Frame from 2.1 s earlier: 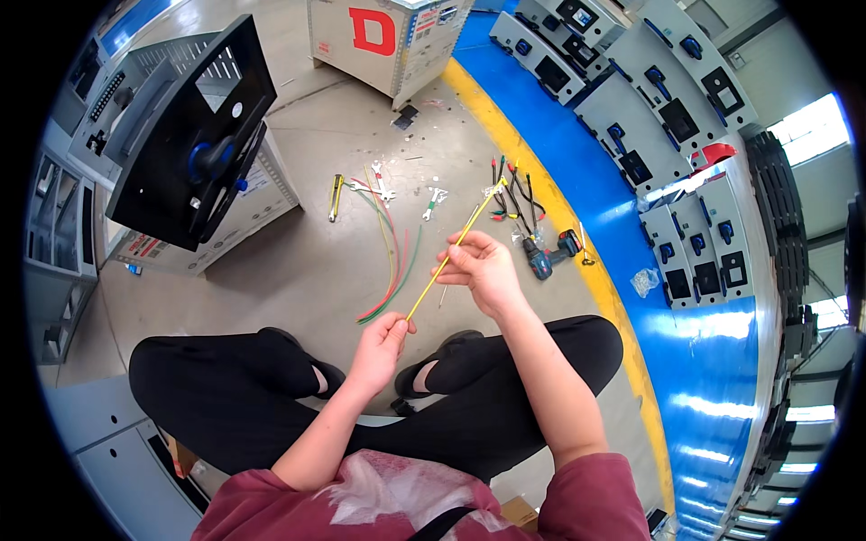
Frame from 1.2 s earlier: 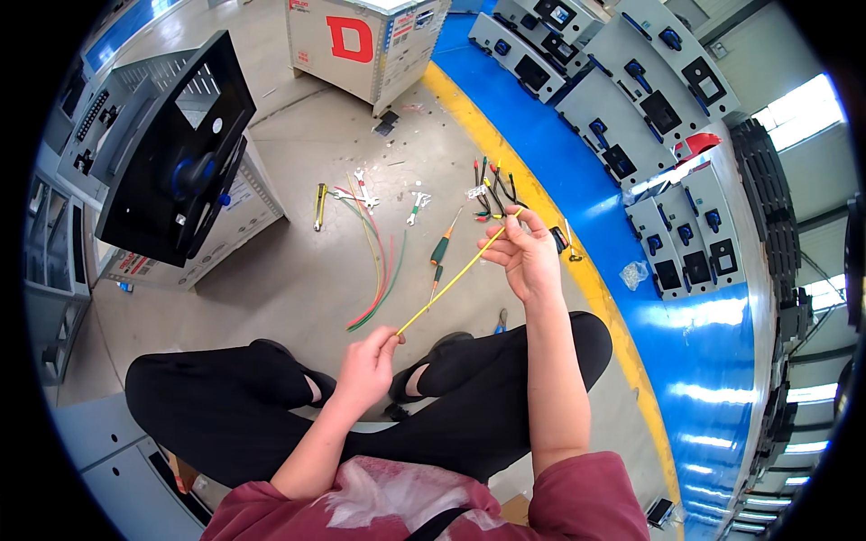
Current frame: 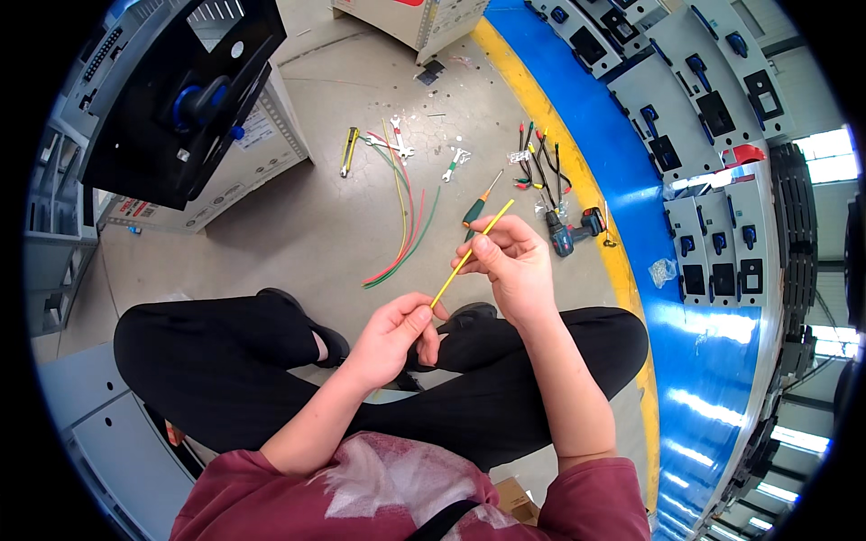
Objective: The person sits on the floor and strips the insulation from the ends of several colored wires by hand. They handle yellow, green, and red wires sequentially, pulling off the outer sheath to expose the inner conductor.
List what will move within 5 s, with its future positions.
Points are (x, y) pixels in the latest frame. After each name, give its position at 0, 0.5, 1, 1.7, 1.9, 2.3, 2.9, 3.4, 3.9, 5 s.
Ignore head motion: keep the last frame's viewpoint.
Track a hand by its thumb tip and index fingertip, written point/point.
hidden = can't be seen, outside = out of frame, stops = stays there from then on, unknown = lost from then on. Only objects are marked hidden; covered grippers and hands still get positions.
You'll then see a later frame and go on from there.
yellow wire: (444, 287) (444, 291) (490, 262) (468, 107) (464, 109) (410, 173) (429, 207) (446, 214) (456, 208) (466, 210)
left hand: (428, 308)/(444, 318) (431, 317)/(433, 309) (432, 319)/(439, 321) (397, 269)/(414, 291) (408, 259)/(431, 252) (411, 273)/(421, 271) (423, 288)/(423, 288) (432, 303)/(428, 306) (431, 309)/(421, 310) (427, 314)/(409, 318)
right hand: (481, 235)/(472, 224) (493, 224)/(486, 213) (563, 192)/(542, 197) (587, 205)/(575, 191) (489, 233)/(473, 217) (410, 301)/(403, 299) (470, 179)/(462, 171) (469, 162)/(460, 160) (472, 163)/(463, 158) (507, 139)/(501, 128)

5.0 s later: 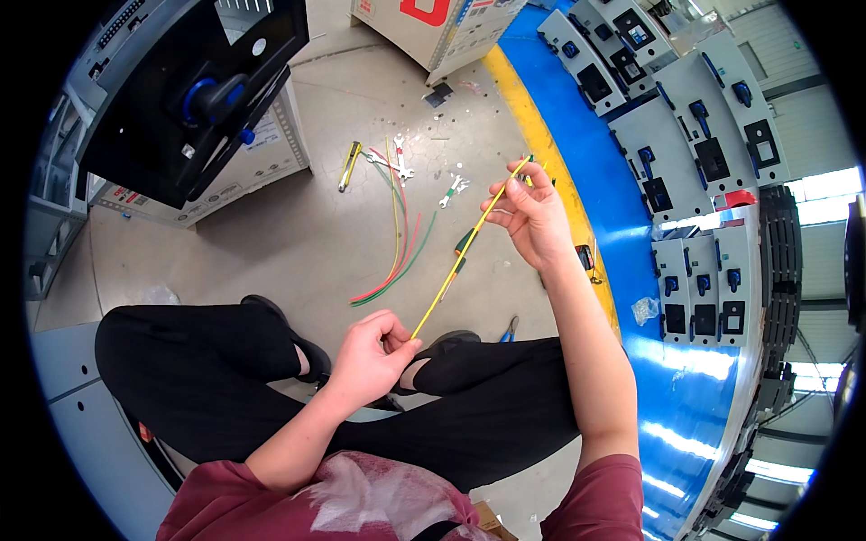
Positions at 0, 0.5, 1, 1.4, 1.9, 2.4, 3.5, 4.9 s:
yellow wire: (467, 246) (471, 241) (470, 242) (474, 252) (466, 249) (468, 239) (480, 233) (469, 223)
left hand: (417, 344)/(399, 347) (414, 332)/(406, 334) (411, 331)/(407, 331) (408, 332)/(401, 333) (406, 330)/(401, 334) (404, 326)/(399, 330) (408, 332)/(418, 341) (399, 313)/(409, 316)
right hand: (514, 179)/(509, 166) (529, 171)/(518, 163) (523, 178)/(519, 168) (544, 172)/(529, 176) (517, 187)/(506, 188) (507, 192)/(502, 183) (499, 212)/(494, 197) (442, 252)/(433, 246)

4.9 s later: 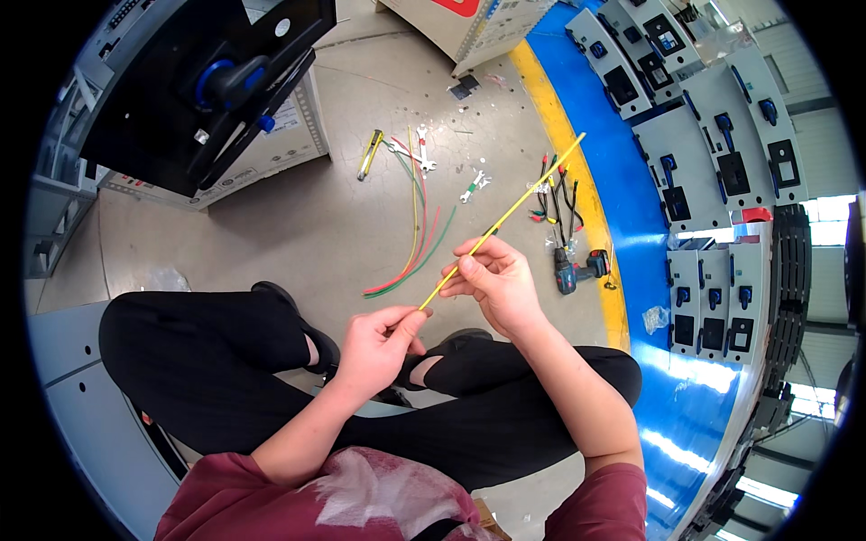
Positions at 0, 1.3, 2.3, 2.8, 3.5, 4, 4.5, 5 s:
yellow wire: (497, 226) (500, 237) (464, 254) (506, 259) (484, 248) (488, 242) (471, 236) (478, 240)
left hand: (419, 315)/(428, 317) (438, 340)/(435, 346) (426, 330)/(436, 335) (430, 341)/(435, 348) (421, 330)/(432, 341) (425, 327)/(433, 336) (420, 317)/(429, 322) (420, 321)/(420, 318)
right hand: (467, 255)/(458, 248) (527, 211)/(524, 194) (478, 241)/(473, 230) (565, 196)/(559, 188) (532, 205)/(517, 207) (527, 209)/(513, 208) (477, 236)/(469, 236) (494, 226)/(481, 231)

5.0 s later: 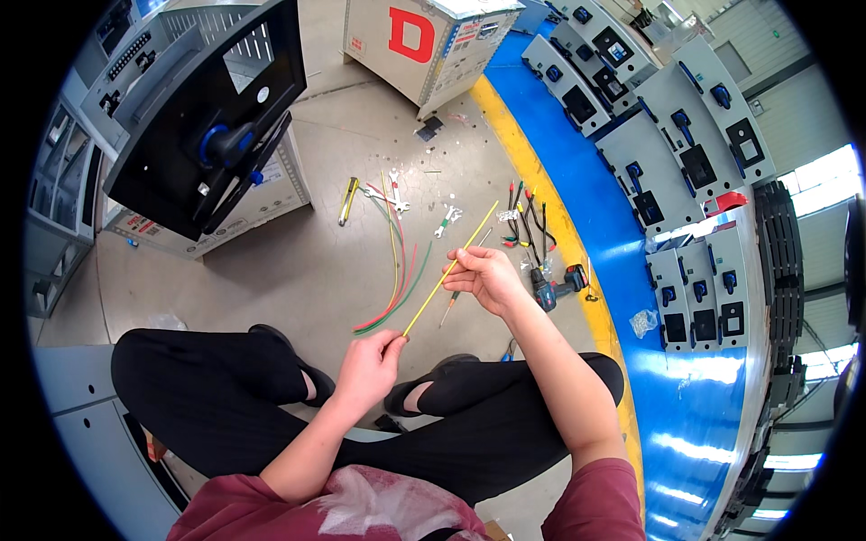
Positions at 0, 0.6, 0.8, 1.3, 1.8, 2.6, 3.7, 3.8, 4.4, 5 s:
yellow wire: (451, 268) (453, 245) (462, 237) (350, 298) (350, 298) (346, 287) (491, 31) (509, 35) (529, 12) (574, 55)
left hand: (402, 342)/(402, 341) (396, 328)/(405, 344) (406, 338)/(410, 355) (426, 396)/(418, 399) (409, 417)/(400, 419) (343, 316)/(348, 321) outside/(548, 70) outside/(593, 100) outside/(673, 28) outside/(739, 176)
right hand: (460, 252)/(449, 257) (442, 264)/(433, 271) (445, 265)/(436, 270) (416, 330)/(429, 329) (361, 342)/(375, 345) (357, 338)/(362, 346) (673, 100)/(535, 238) (750, 158)/(530, 364) unknown

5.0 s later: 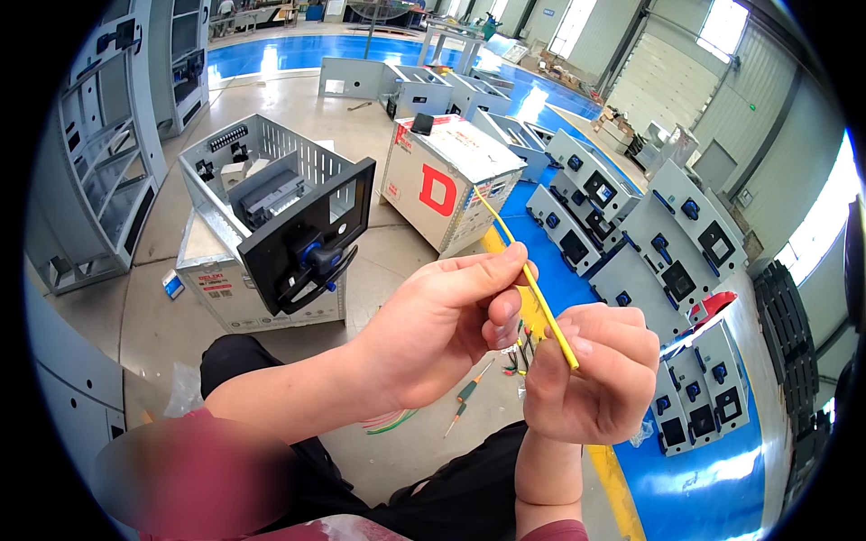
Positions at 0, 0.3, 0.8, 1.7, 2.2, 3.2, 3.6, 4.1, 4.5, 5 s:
yellow wire: (517, 250) (519, 251) (523, 257) (528, 263) (521, 262) (513, 266) (515, 269) (523, 270) (509, 281) (489, 298)
left hand: (511, 243)/(533, 280) (509, 246)/(529, 283) (513, 255)/(538, 290) (502, 257)/(531, 291) (492, 239)/(523, 263) (497, 229)/(507, 235) (499, 233)/(508, 238) (472, 209)/(493, 223) (462, 202)/(478, 211) (439, 193)/(457, 200)
right hand: (521, 340)/(572, 344) (521, 346)/(576, 354) (511, 358)/(566, 361) (510, 387)/(564, 408) (506, 392)/(561, 418) (505, 398)/(556, 422) (511, 390)/(561, 418) (535, 385)/(588, 412) (506, 411)/(566, 423) (495, 430)/(554, 430)

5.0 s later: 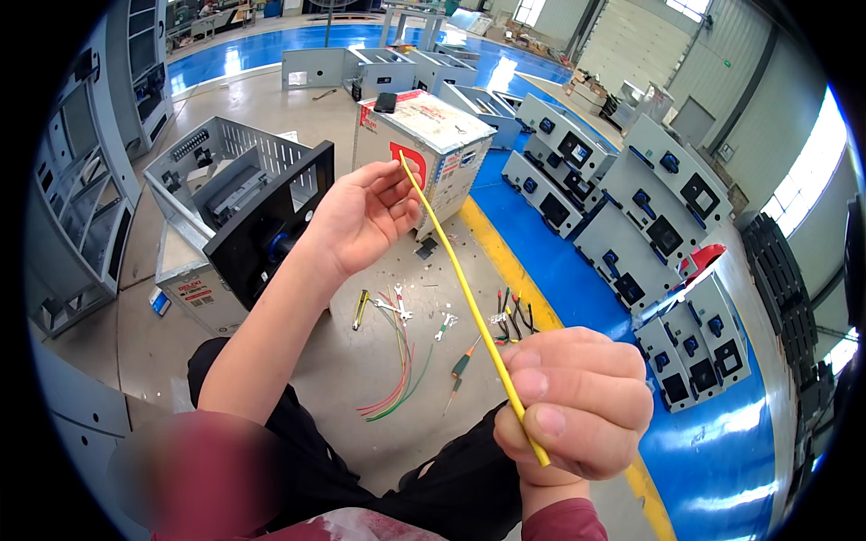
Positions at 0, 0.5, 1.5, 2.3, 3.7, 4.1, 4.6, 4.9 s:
yellow wire: (456, 265) (519, 195) (542, 185) (561, 200) (362, 344) (346, 372) stops
green wire: (413, 391) (413, 391) (413, 391) (413, 391) (413, 391) (413, 383) (438, 309) (498, 261)
left hand: (393, 163)/(413, 168) (379, 135)/(389, 140) (414, 164)/(400, 172) (459, 252)/(463, 253) (349, 379)/(345, 379) (371, 409)/(367, 400) (412, 346)/(411, 355) (454, 322)/(455, 328)
right hand: (456, 410)/(514, 410) (704, 304)/(693, 283) (590, 207)/(588, 193) (527, 212)/(526, 204) (394, 397)/(395, 410) (407, 386)/(416, 391) (427, 325)/(425, 322) (509, 240)/(504, 234)

